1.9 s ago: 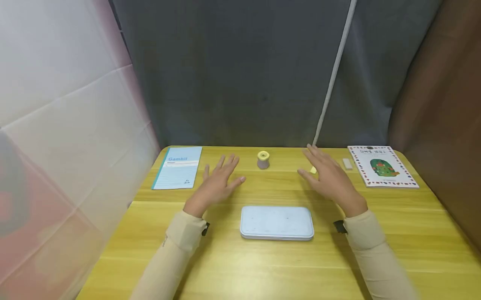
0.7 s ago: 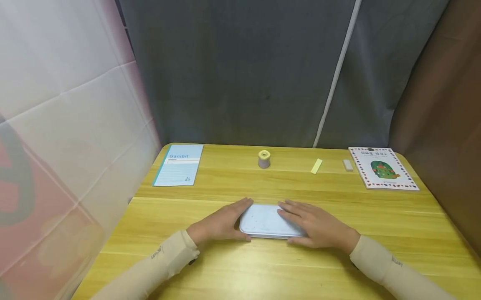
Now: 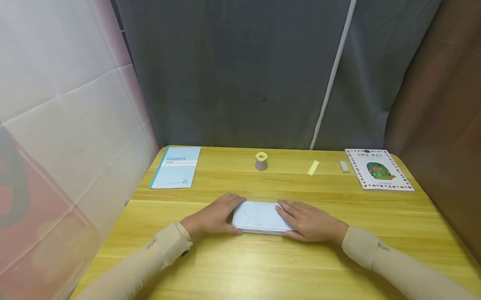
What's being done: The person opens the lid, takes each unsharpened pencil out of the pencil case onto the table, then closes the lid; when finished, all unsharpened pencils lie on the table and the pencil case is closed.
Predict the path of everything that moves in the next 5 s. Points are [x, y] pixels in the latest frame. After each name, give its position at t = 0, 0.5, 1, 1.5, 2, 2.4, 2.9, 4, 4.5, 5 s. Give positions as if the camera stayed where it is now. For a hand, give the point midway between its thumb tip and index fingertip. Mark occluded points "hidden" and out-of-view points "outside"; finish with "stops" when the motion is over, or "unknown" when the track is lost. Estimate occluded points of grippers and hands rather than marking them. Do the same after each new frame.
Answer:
light blue pencil case: [268, 217] [267, 216] [269, 216] [269, 207] [269, 207] [269, 206] [265, 204] stops
left hand: [235, 215] [235, 214] [234, 212] [229, 205] [234, 214] [233, 215] [229, 213] stops
right hand: [269, 220] [269, 221] [271, 205] [274, 179] [272, 181] [271, 180] [279, 181] [278, 211] [279, 210] [285, 205]

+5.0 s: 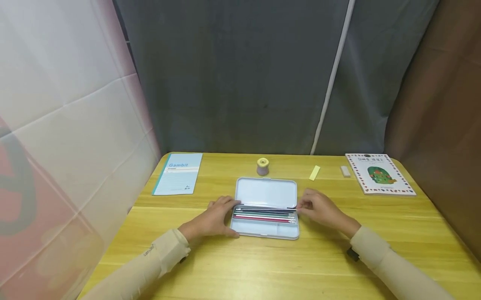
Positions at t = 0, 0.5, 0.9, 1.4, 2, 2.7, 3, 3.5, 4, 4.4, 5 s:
dark blue pencil: [271, 210] [299, 208] [320, 208] [328, 204] [328, 208] stops
right hand: [287, 210] [314, 208] [335, 209] [345, 206] [341, 207] [337, 205] [330, 201] [294, 208] [278, 213] stops

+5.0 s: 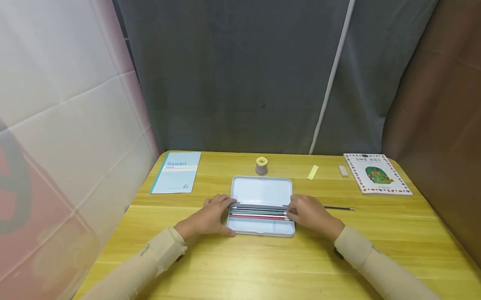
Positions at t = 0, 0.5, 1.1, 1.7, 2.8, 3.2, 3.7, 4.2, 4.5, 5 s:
green striped pencil: [261, 212] [263, 212] [279, 213] [310, 214] [327, 218] stops
right hand: [277, 215] [280, 212] [295, 212] [328, 216] [345, 218] [342, 218] [337, 215] [299, 208] [285, 208] [279, 214]

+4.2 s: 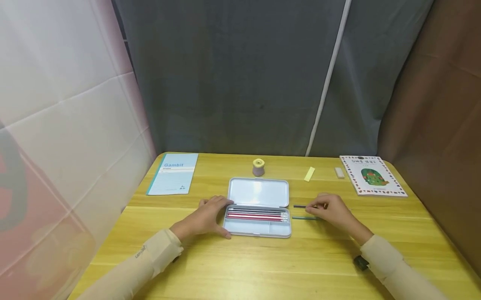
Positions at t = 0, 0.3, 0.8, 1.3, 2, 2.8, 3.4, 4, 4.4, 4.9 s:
red striped pencil: [257, 215] [257, 215] [257, 215] [257, 215] [257, 214] [259, 213] [275, 214] [308, 217] [323, 221] [322, 226]
right hand: [295, 208] [281, 209] [275, 214] [272, 216] [272, 217] [274, 215] [290, 215] [323, 217] [339, 222] [338, 226]

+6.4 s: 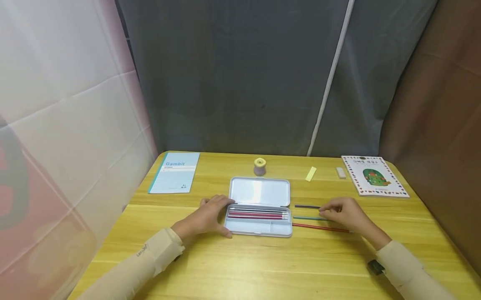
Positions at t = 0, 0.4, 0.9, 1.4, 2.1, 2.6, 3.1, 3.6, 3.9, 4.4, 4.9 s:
black and silver striped pencil: [259, 212] [259, 212] [259, 212] [259, 213] [258, 213] [258, 213] [258, 213] [259, 213] [260, 213] [268, 213] [287, 217]
right hand: [308, 212] [278, 211] [272, 215] [272, 216] [273, 216] [273, 216] [273, 217] [274, 218] [275, 217] [283, 217] [304, 218]

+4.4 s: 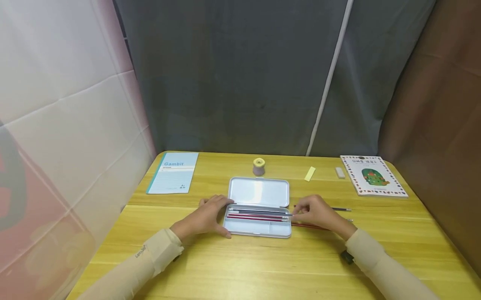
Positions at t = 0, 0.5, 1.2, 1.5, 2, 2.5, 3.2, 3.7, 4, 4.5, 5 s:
black and silver striped pencil: [267, 213] [286, 217] [324, 232] [328, 237] [327, 241] stops
right hand: [282, 217] [303, 218] [345, 231] [348, 236] [342, 245] [333, 238] [282, 215] [273, 217] stops

